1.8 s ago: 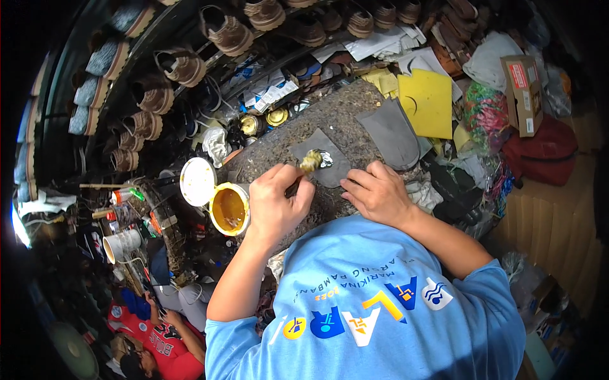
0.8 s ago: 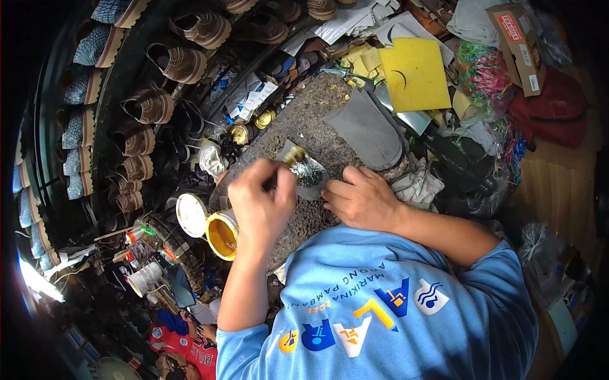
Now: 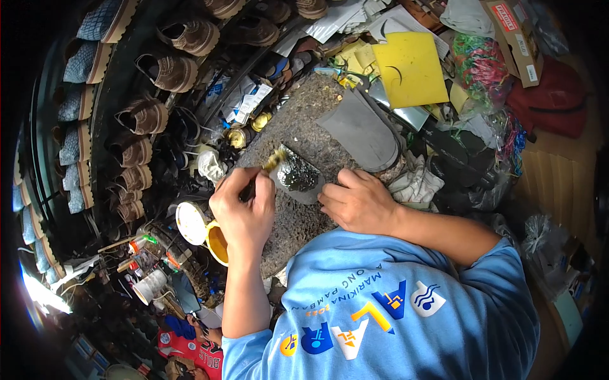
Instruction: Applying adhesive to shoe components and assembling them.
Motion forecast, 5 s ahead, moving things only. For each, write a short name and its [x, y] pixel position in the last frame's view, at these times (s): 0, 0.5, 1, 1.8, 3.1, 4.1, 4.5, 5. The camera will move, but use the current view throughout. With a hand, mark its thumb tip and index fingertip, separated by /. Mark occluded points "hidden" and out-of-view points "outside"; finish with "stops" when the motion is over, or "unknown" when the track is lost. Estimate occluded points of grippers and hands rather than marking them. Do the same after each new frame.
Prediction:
yellow-handled glue brush: [268, 166] [273, 185] [263, 195] [293, 204] [286, 217] [277, 213] [274, 214] [290, 215]
left hand: [263, 176]/[261, 175] [267, 197]/[266, 191] [256, 202]/[255, 200] [285, 215]/[289, 212] [273, 230]/[275, 224] [267, 227]/[269, 219] [267, 223]/[270, 214] [280, 223]/[284, 218]
right hand: [332, 211]/[334, 208] [330, 213]/[326, 201] [331, 211]/[328, 201] [332, 211]/[329, 200] [323, 181]/[328, 188] stops

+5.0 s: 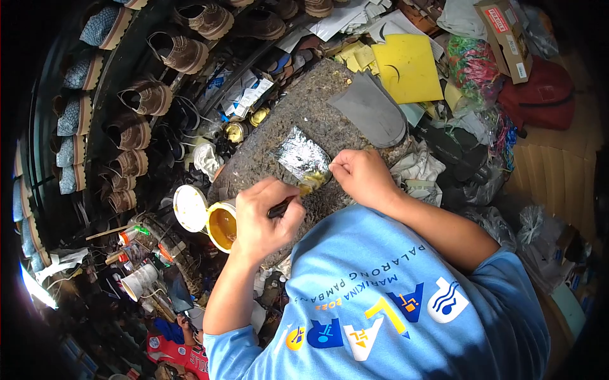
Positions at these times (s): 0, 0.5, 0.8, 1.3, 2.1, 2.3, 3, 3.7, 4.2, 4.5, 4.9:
yellow-handled glue brush: [300, 192] [245, 162] [226, 164] [200, 209] [214, 232] [215, 231] [198, 240] [192, 260] [156, 275] [213, 262] [208, 252]
gray rounded heel pad: [304, 159] [301, 159] [301, 161] [310, 128] hidden hidden hidden hidden hidden hidden hidden
left hand: [289, 200]/[294, 196] [234, 172]/[238, 164] [223, 172]/[223, 165] [193, 232]/[196, 233] [215, 248]/[212, 245] [214, 247]/[211, 243] [191, 250]/[191, 246] [171, 269]/[178, 270] [145, 293]/[150, 289] [189, 270]/[198, 266] [187, 265]/[194, 260]
right hand: [331, 166]/[334, 167] [332, 169]/[335, 170] [333, 171]/[337, 172] [363, 120]/[354, 118] unknown

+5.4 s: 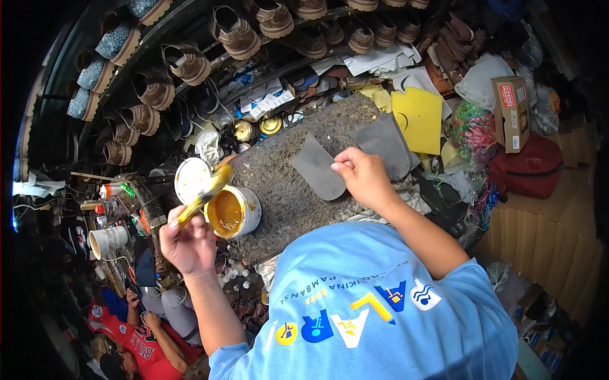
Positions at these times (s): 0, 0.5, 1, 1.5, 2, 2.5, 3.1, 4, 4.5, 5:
yellow-handled glue brush: [200, 200] [310, 187] [316, 173] [312, 151] [307, 137] [305, 146] [308, 181] [316, 178] [327, 184] [324, 195]
left hand: [171, 220]/[182, 205] [308, 195]/[306, 191] [315, 178]/[313, 178] [306, 153]/[303, 153] [307, 138]/[299, 139] [295, 152]/[294, 153] [296, 182]/[295, 184] [309, 184]/[308, 182] [323, 190]/[322, 185] [312, 200]/[314, 195]
right hand: [333, 168]/[337, 160] [342, 212]/[342, 200] [340, 211]/[340, 206] [342, 209]/[341, 209] [338, 213]/[336, 208] [338, 214]/[336, 208] [339, 212]/[343, 210] [339, 215]/[340, 206] [359, 213]/[365, 210] [359, 209]/[361, 203]

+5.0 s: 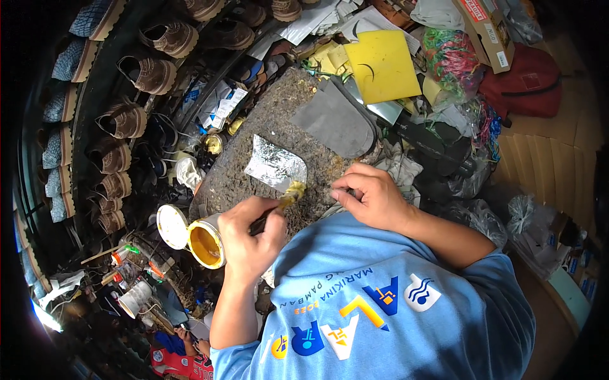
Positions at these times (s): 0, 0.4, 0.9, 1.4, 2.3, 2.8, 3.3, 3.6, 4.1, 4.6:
yellow-handled glue brush: [284, 202] [265, 214] [271, 194] [265, 211] [254, 206] [247, 202] [258, 196] [184, 203] [253, 241] [202, 232]
gray rounded heel pad: [277, 165] [276, 166] [280, 170] [281, 172] [281, 171] [281, 172] [281, 170] [286, 171] [327, 191] [335, 124]
left hand: [272, 212]/[274, 206] [245, 233]/[249, 223] [265, 208]/[265, 201] [257, 226]/[259, 217] [244, 221]/[248, 211] [240, 216]/[241, 206] [252, 209]/[255, 200] [179, 224]/[178, 214] [250, 264]/[249, 243] [193, 251]/[192, 241]
right hand: [335, 197]/[335, 189] [306, 168]/[307, 179] [312, 180]/[316, 178] [313, 178]/[317, 176] [313, 178]/[317, 176] [312, 179]/[317, 177] [315, 179]/[319, 179] [314, 177]/[313, 179] [375, 173]/[369, 180] [407, 116]/[383, 121]

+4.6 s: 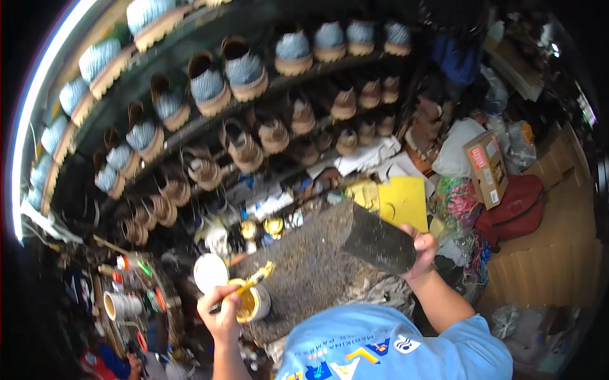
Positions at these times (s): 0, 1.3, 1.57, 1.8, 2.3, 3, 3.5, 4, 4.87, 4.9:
yellow-handled glue brush: [247, 285] [234, 299] [208, 304] [223, 299] [218, 325] [162, 305] [254, 279] [325, 265] [309, 250] [308, 253]
gray rounded heel pad: [381, 240] [368, 19] hidden hidden hidden hidden hidden hidden hidden hidden
gray rounded heel pad: [372, 239] [372, 239] [372, 239] [372, 239] [372, 239] [367, 238] [322, 262] stops
left hand: [233, 295]/[234, 287] [221, 310]/[219, 303] [202, 309]/[204, 306] [216, 300]/[217, 301] [188, 309]/[197, 316] [144, 312]/[157, 314] [230, 293]/[235, 280] [325, 271]/[322, 267] [309, 257]/[307, 258] [306, 255]/[303, 256]
right hand: [422, 242]/[408, 243] [354, 26]/[351, 23] [356, 69]/[354, 66] [381, 212]/[389, 194] [375, 255]/[391, 225] [379, 241]/[381, 232] [334, 286]/[338, 261] [342, 297]/[341, 283] stops

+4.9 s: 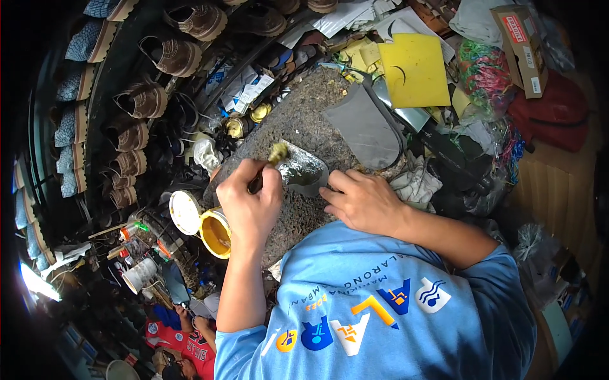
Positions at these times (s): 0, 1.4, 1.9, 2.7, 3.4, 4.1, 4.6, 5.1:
yellow-handled glue brush: [271, 162] [261, 174] [267, 188] [240, 184] [244, 174] [268, 187] [297, 179] [305, 199]
left hand: [267, 168]/[266, 168] [255, 184]/[256, 179] [258, 195]/[261, 191] [242, 206]/[242, 191] [233, 184]/[237, 181] [263, 195]/[266, 198] [288, 186]/[289, 182] [295, 210]/[298, 204]
right hand: [331, 210]/[329, 195] [331, 208]/[328, 193] [333, 209]/[329, 193] [333, 209]/[329, 193] [334, 209]/[330, 193] [334, 208]/[330, 193] [336, 208]/[339, 199] [344, 206]/[351, 198]

